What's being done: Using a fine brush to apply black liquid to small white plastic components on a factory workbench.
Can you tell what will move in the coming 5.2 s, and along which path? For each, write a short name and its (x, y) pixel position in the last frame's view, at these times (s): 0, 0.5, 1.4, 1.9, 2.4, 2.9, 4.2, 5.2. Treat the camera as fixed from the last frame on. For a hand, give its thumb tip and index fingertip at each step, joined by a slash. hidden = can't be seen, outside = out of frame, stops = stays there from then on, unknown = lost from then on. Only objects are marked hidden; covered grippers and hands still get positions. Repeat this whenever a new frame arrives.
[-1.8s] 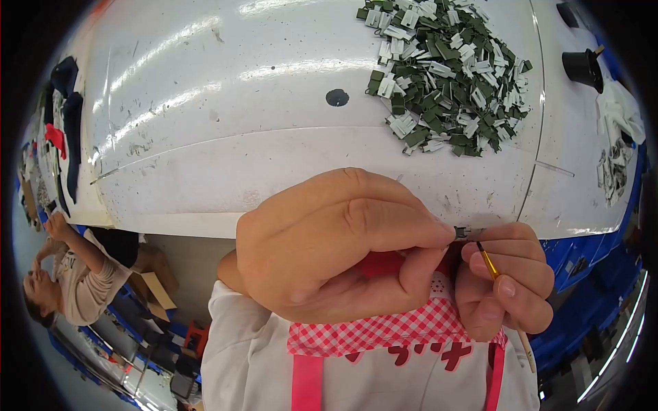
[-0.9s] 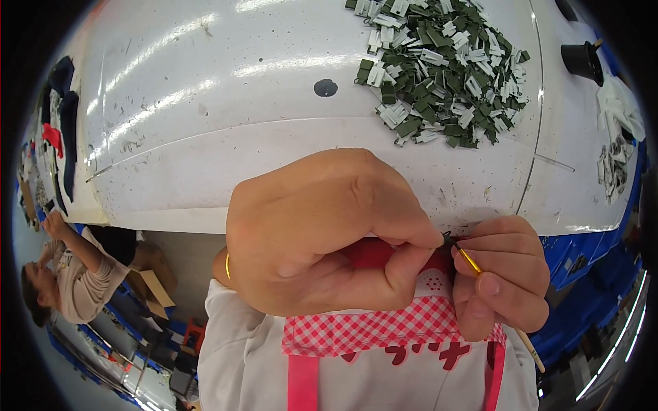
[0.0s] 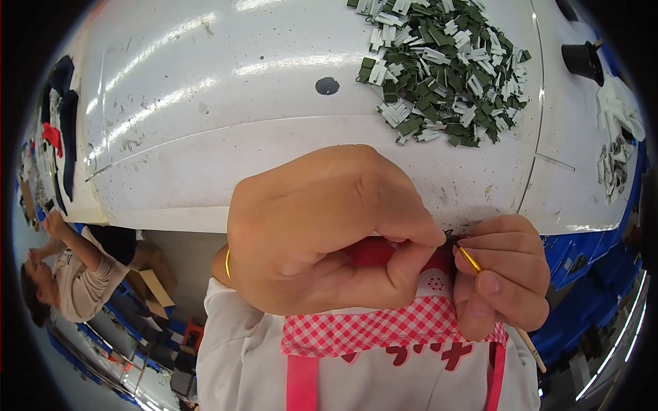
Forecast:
fine wooden brush with gold ferrule: (479, 269) (497, 268) (468, 294) (458, 291) (462, 289) (458, 287) (512, 280) (504, 266)
small green and white plastic component: (449, 236) (439, 234) (406, 260) (415, 262) (422, 262) (418, 258) (446, 237) (456, 221)
left hand: (412, 246)/(423, 237) (413, 250)/(429, 233) (391, 255)/(400, 253) (398, 254)/(407, 261) (405, 255)/(416, 260) (395, 249)/(410, 256) (415, 268)/(425, 267) (424, 244)/(429, 251)
right hand: (475, 300)/(478, 285) (492, 302)/(498, 285) (468, 307)/(471, 309) (460, 298)/(453, 312) (464, 297)/(457, 308) (459, 296)/(451, 306) (512, 309)/(519, 294) (486, 296)/(495, 275)

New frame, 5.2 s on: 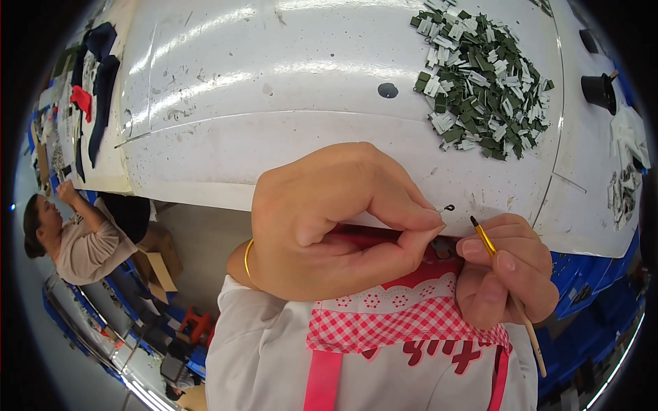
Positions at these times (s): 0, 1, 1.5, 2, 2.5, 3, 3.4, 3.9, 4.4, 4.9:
fine wooden brush with gold ferrule: (493, 254) (499, 269) (482, 277) (486, 277) (480, 270) (549, 274) (545, 272) (547, 275) (543, 272) (541, 253)
small green and white plastic component: (446, 210) (447, 235) (446, 237) (444, 240) (434, 229) outside outside outside stops
left hand: (413, 229)/(415, 230) (415, 239)/(422, 244) unknown
right hand: (475, 286)/(483, 261) (491, 296)/(502, 276) (471, 312)/(480, 289) (471, 303)/(479, 285) (474, 298)/(480, 280) (527, 247)/(549, 238) (518, 239)/(542, 236) (518, 241)/(542, 239) (519, 230)/(539, 227) (525, 205)/(532, 197)

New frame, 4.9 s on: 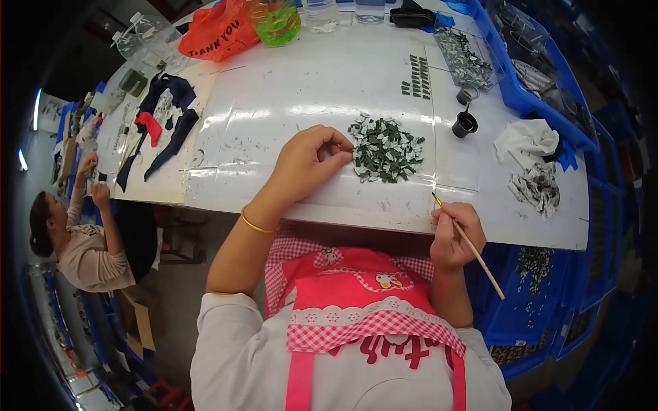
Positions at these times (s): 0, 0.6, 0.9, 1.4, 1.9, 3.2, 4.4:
fine wooden brush with gold ferrule: (465, 238) (496, 224) (540, 131) (520, 134) (519, 134) (428, 235) (408, 225)
small green and white plastic component: hidden hidden (323, 169) hidden hidden (388, 203) (388, 208)
left hand: (344, 159)/(345, 150) (331, 160)/(331, 153) (321, 177)/(323, 167) (328, 189)/(331, 176) (330, 189)/(332, 176) (376, 213)/(378, 203) (375, 220)/(378, 206)
right hand: (444, 215)/(444, 206) (472, 210)/(472, 201) (517, 126)/(510, 119) (489, 135)/(481, 131) (488, 135)/(482, 131) (415, 234)/(412, 217) (402, 241)/(399, 224)

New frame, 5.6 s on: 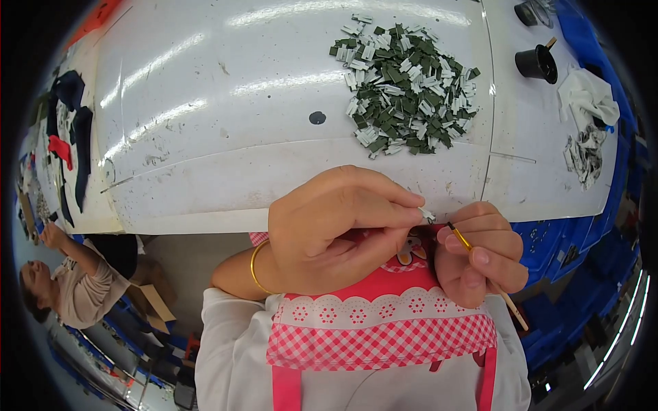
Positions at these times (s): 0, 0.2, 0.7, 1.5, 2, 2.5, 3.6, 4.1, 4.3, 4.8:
fine wooden brush with gold ferrule: (470, 248) (463, 255) (454, 252) (458, 252) (449, 245) (450, 245) (456, 239) (447, 237) stops
left hand: (390, 223)/(407, 223) (389, 221)/(407, 223) (388, 219)/(406, 224) (391, 219)/(405, 222) (390, 220)/(403, 226) (391, 221)/(404, 227) (387, 221)/(413, 209) (393, 223)/(420, 207) stops
right hand: (468, 278)/(473, 255) (463, 284)/(465, 267) (444, 289)/(448, 265) (455, 281)/(458, 265) (436, 269)/(441, 258) (439, 269)/(442, 256) (459, 270)/(463, 248) (438, 257)/(437, 244) (436, 254)/(436, 243) (441, 256)/(440, 244)

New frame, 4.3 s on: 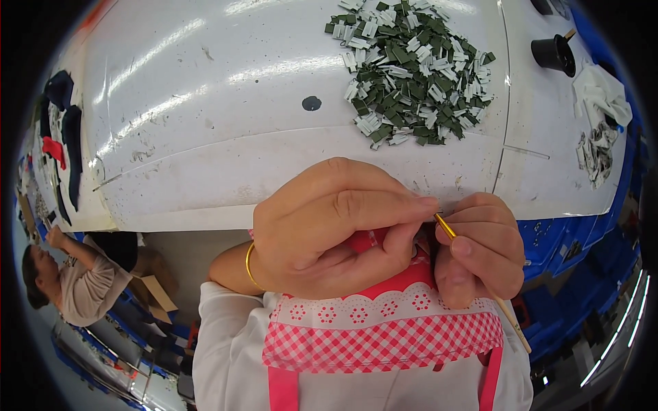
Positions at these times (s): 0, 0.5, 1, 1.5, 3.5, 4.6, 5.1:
left hand: (397, 222)/(429, 206) (399, 222)/(429, 206) (397, 222)/(427, 209) (390, 220)/(417, 210) (395, 222)/(408, 217) (398, 205)/(419, 197) unknown
right hand: (443, 256)/(444, 246) (449, 259)/(449, 246) (446, 259)/(446, 246) (460, 270)/(462, 253) (454, 274)/(458, 254) (464, 270)/(467, 248) (457, 267)/(462, 244)

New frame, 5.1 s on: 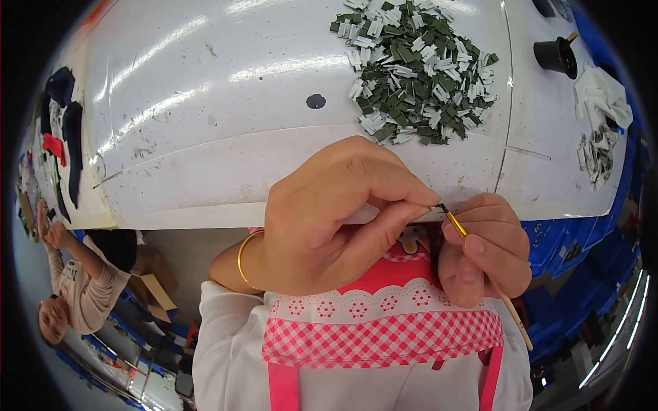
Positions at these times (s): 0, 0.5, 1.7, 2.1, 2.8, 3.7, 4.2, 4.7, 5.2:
fine wooden brush with gold ferrule: (465, 235) hidden (449, 253) (447, 251) (456, 249) (448, 250) (446, 251) (451, 251) (467, 254)

